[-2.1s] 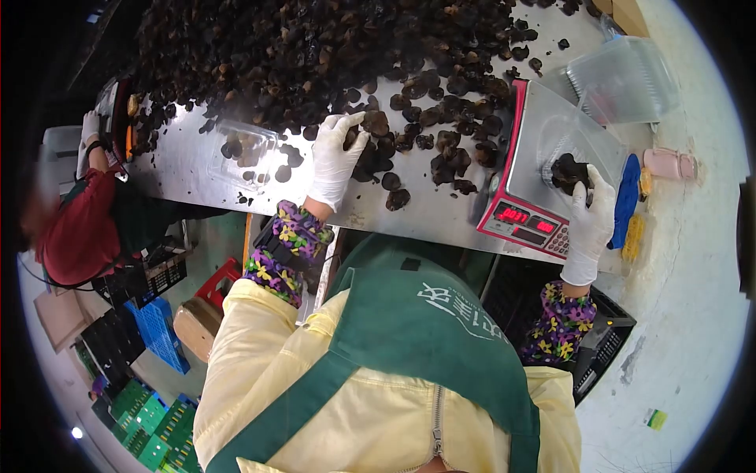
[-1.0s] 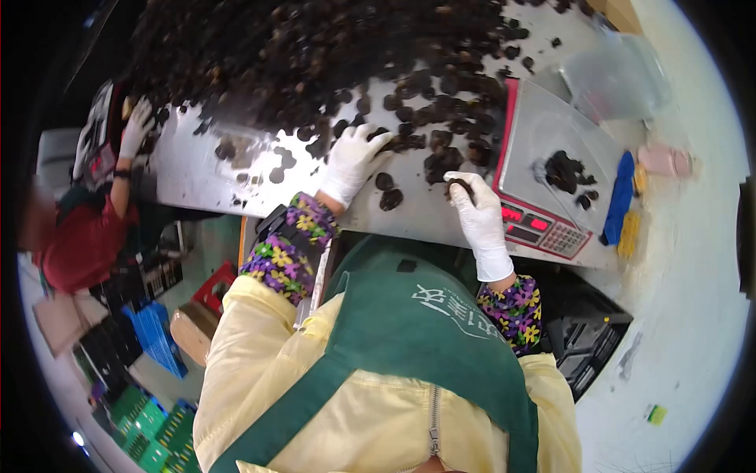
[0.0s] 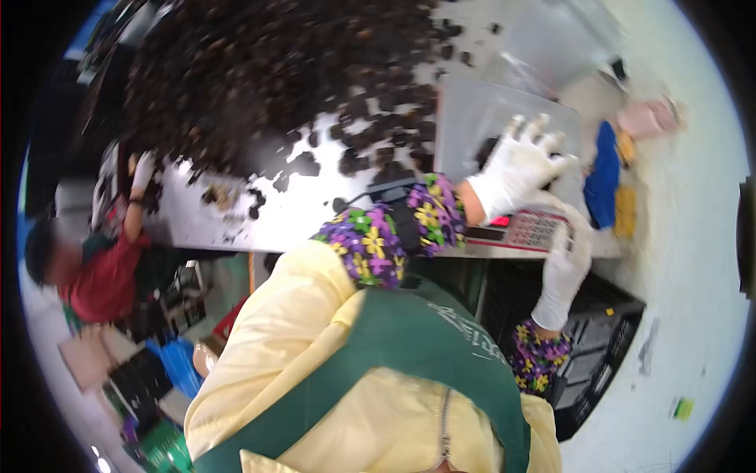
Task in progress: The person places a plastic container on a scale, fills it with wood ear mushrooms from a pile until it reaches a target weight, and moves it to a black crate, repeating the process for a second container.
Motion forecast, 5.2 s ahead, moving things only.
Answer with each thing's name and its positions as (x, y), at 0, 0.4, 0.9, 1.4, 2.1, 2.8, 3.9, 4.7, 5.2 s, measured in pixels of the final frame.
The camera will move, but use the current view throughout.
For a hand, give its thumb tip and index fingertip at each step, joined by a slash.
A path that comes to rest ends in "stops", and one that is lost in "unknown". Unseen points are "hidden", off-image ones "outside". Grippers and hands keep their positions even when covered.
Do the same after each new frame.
handful of wood ear mushrooms: hidden hidden (314, 178) (310, 171) (320, 185) (328, 184) (506, 148) hidden hidden
wood ear mushroom piece: hidden hidden hidden (381, 176) (390, 200) (390, 208) (547, 163) hidden hidden
small bunch of wood ear mushrooms: hidden hidden hidden hidden hidden hidden hidden (404, 149) (540, 155)
left hand: (556, 202)/(571, 160) (330, 179)/(311, 160) (322, 175)/(318, 165) (323, 175)/(316, 160) (333, 186)/(335, 174) (340, 185)/(340, 174) (504, 187)/(528, 149) (406, 150)/(411, 141) (540, 170)/(556, 154)
right hand: (561, 227)/(565, 210) (428, 219)/(421, 204) (356, 172)/(350, 162) (376, 169)/(377, 171) (389, 195)/(387, 192) (392, 203)/(382, 201) (540, 189)/(549, 170) (540, 220)/(544, 200) (565, 215)/(572, 198)

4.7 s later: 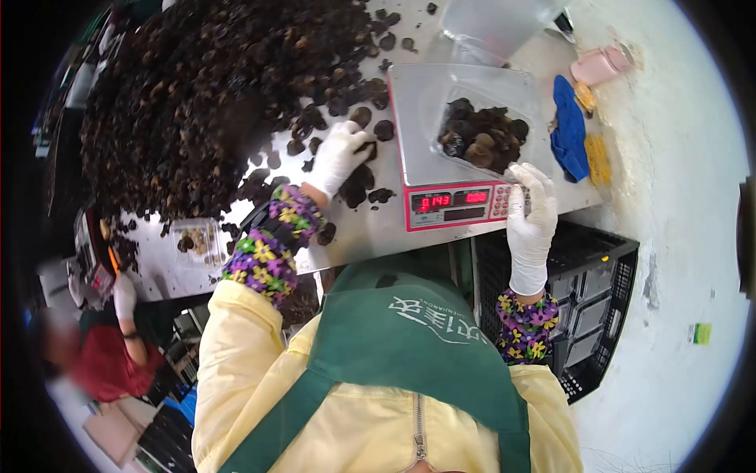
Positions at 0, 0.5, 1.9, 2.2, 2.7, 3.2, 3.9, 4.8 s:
small bunch of wood ear mushrooms: (365, 149) (504, 125) hidden hidden hidden hidden hidden hidden
dark wood ear mushroom clump: hidden hidden hidden (444, 115) (428, 115) (359, 135) hidden hidden
left hand: (368, 150)/(371, 140) (507, 140)/(520, 121) (426, 152)/(415, 129) (445, 128)/(443, 100) (404, 96)/(411, 91) (343, 97)/(361, 106) (333, 153)/(333, 145) (358, 123)/(353, 120)
right hand: (517, 190)/(517, 169) (541, 179)/(545, 161) (548, 160)/(542, 148) (544, 166)/(539, 153) (549, 173)/(545, 163) (542, 166)/(536, 155) (529, 155)/(526, 143) (544, 180)/(542, 172)

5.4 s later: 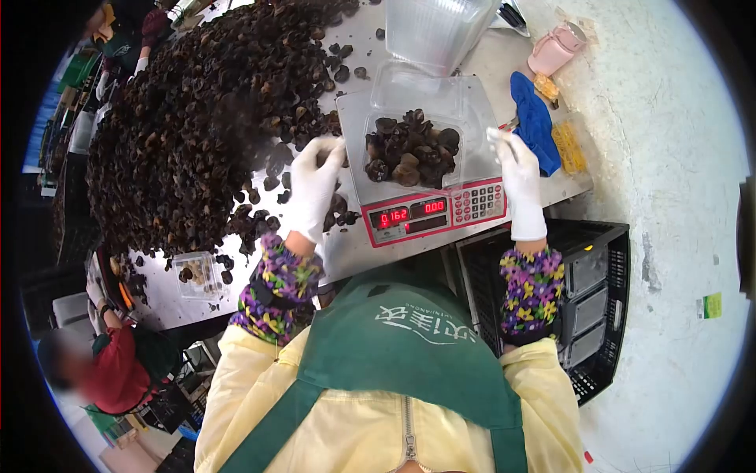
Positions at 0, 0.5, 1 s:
left hand: (340, 150)/(342, 142) (353, 166)/(365, 176) (368, 183)/(366, 183)
right hand: (496, 142)/(489, 133) (480, 103)/(465, 102) (460, 189)/(458, 192)

